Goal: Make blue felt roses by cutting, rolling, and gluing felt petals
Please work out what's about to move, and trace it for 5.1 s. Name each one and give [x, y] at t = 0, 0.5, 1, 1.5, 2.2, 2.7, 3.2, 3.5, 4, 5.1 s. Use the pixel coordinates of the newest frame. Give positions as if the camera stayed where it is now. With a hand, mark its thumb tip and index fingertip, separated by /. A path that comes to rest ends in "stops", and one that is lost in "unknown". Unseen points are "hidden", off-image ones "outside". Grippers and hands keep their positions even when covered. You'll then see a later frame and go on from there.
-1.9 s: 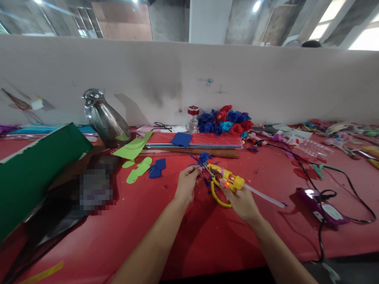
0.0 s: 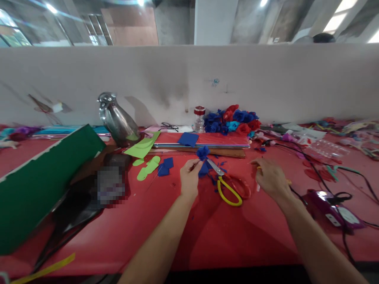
blue felt rose on a stem: [203, 154] [140, 149] [158, 145] [185, 150] [188, 150] [199, 154] [197, 152] [200, 154] [206, 155] [210, 155]
yellow hot glue gun: [261, 169] [271, 174] stops
blue felt petal: [203, 170] [203, 170] [203, 170] [203, 170] [201, 167] [206, 165] [204, 166] [204, 163] [206, 161] [208, 160]
left hand: [203, 163]/[202, 162] [148, 155]/[148, 157] [161, 154]/[161, 155] [188, 158]/[185, 163] [199, 160]/[193, 160] [205, 167]/[200, 167] [199, 161]/[198, 163] [204, 164]/[201, 165] [211, 165]/[207, 168] [210, 165]/[209, 167]
right hand: [257, 172]/[248, 168] [191, 175]/[190, 176] [212, 162]/[209, 163] [210, 169]/[208, 170] [205, 164]/[205, 166] [201, 165]/[200, 160] [206, 162]/[206, 162] [203, 163]/[206, 163] [206, 161]/[209, 163] [209, 160]/[215, 159]

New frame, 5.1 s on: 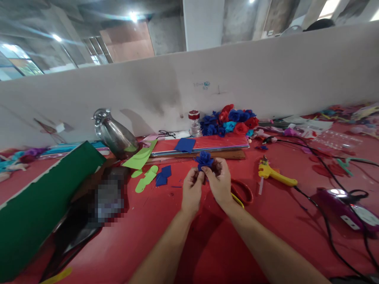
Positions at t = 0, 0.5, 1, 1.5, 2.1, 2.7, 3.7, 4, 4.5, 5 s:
blue felt rose on a stem: [204, 161] [198, 165] [192, 166] [195, 164] [194, 163] [194, 162] [193, 163] [193, 162] [194, 163] [197, 165]
left hand: [204, 172]/[205, 174] [200, 171]/[199, 175] [195, 171]/[193, 174] [197, 170]/[194, 172] [194, 169]/[191, 169] [197, 170]/[193, 171] [199, 171]/[195, 171] [197, 170]/[192, 170] [195, 170]/[190, 174] [198, 172]/[197, 171]
right hand: [204, 167]/[210, 165] [199, 172]/[201, 169] [201, 172]/[198, 170] [197, 172]/[197, 171] stops

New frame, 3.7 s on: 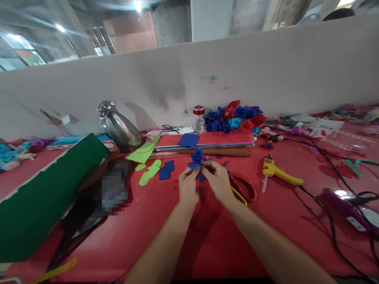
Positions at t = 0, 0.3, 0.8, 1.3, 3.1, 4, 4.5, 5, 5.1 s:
blue felt rose on a stem: [197, 158] [197, 158] [198, 158] [201, 160] [194, 154] [170, 163] [198, 156] [203, 159] [204, 159]
yellow hot glue gun: [279, 173] [279, 173] [279, 173] [279, 173] [279, 173] [279, 173] [272, 169] [273, 168] [279, 166]
left hand: [203, 166]/[199, 166] [201, 165]/[195, 165] [199, 165]/[193, 169] [202, 167]/[200, 166] [200, 158]/[198, 168] [178, 175]/[175, 177] [200, 166]/[197, 166] [200, 169]/[200, 169] [200, 169]/[201, 169]

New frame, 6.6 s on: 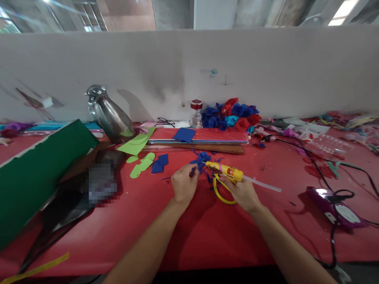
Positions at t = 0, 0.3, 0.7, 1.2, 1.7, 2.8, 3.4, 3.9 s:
blue felt rose on a stem: [203, 159] [202, 159] [203, 159] [183, 149] [168, 145] [203, 161] stops
yellow hot glue gun: [227, 172] [227, 172] [226, 173] [250, 168] [268, 176] stops
blue felt petal: [189, 188] [189, 188] [189, 188] [189, 188] [189, 188] [201, 169] [201, 165] [200, 164]
left hand: [194, 169]/[198, 166] [195, 169]/[198, 166] [195, 168]/[198, 166] [181, 160]/[181, 160] [170, 156]/[168, 157] [193, 169]/[198, 165] [196, 173]/[203, 166] [198, 171]/[202, 169]
right hand: [221, 175]/[219, 177] [220, 176]/[218, 177] [219, 177]/[218, 177] [248, 173]/[248, 172] [202, 181]/[201, 179] [204, 167]/[202, 166] stops

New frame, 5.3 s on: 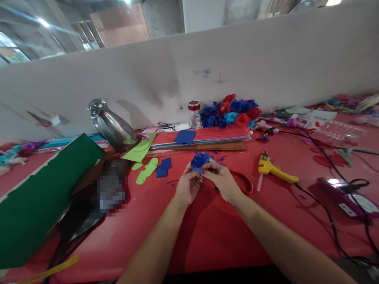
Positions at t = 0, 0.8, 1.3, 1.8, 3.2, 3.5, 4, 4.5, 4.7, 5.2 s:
left hand: [201, 169]/[197, 168] [200, 169]/[203, 168] [201, 169]/[204, 167] [200, 168]/[201, 164] [199, 169]/[200, 168] [199, 169]/[202, 167] [202, 170]/[202, 166] [204, 170]/[203, 169] [205, 171]/[205, 166] [200, 168]/[201, 164]
right hand: [200, 172]/[201, 170] [202, 169]/[202, 170] [202, 172]/[199, 171] [202, 172]/[200, 172] [203, 173]/[201, 172] [202, 173]/[199, 173] [201, 172]/[196, 170] [200, 172]/[196, 171] [201, 171]/[197, 168] [204, 170]/[204, 162]

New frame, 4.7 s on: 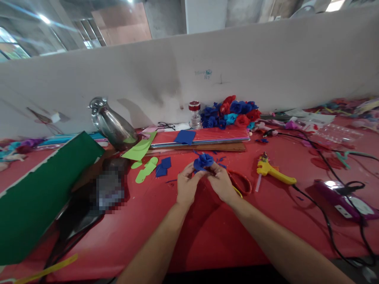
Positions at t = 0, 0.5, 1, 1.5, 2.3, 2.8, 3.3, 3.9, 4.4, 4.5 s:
left hand: [204, 171]/[204, 166] [199, 168]/[200, 164] [199, 170]/[201, 170] [196, 167]/[195, 163] [195, 166]/[196, 170] [197, 168]/[198, 164] [200, 169]/[204, 170] [199, 168]/[200, 165] [200, 170]/[198, 161] [201, 170]/[198, 163]
right hand: [201, 171]/[197, 168] [203, 170]/[204, 162] [205, 166]/[204, 161] [207, 165]/[204, 161] [205, 168]/[200, 166] [207, 166]/[203, 163] [207, 166]/[204, 164] [207, 167]/[206, 162] [199, 174]/[199, 171] [199, 173]/[198, 171]

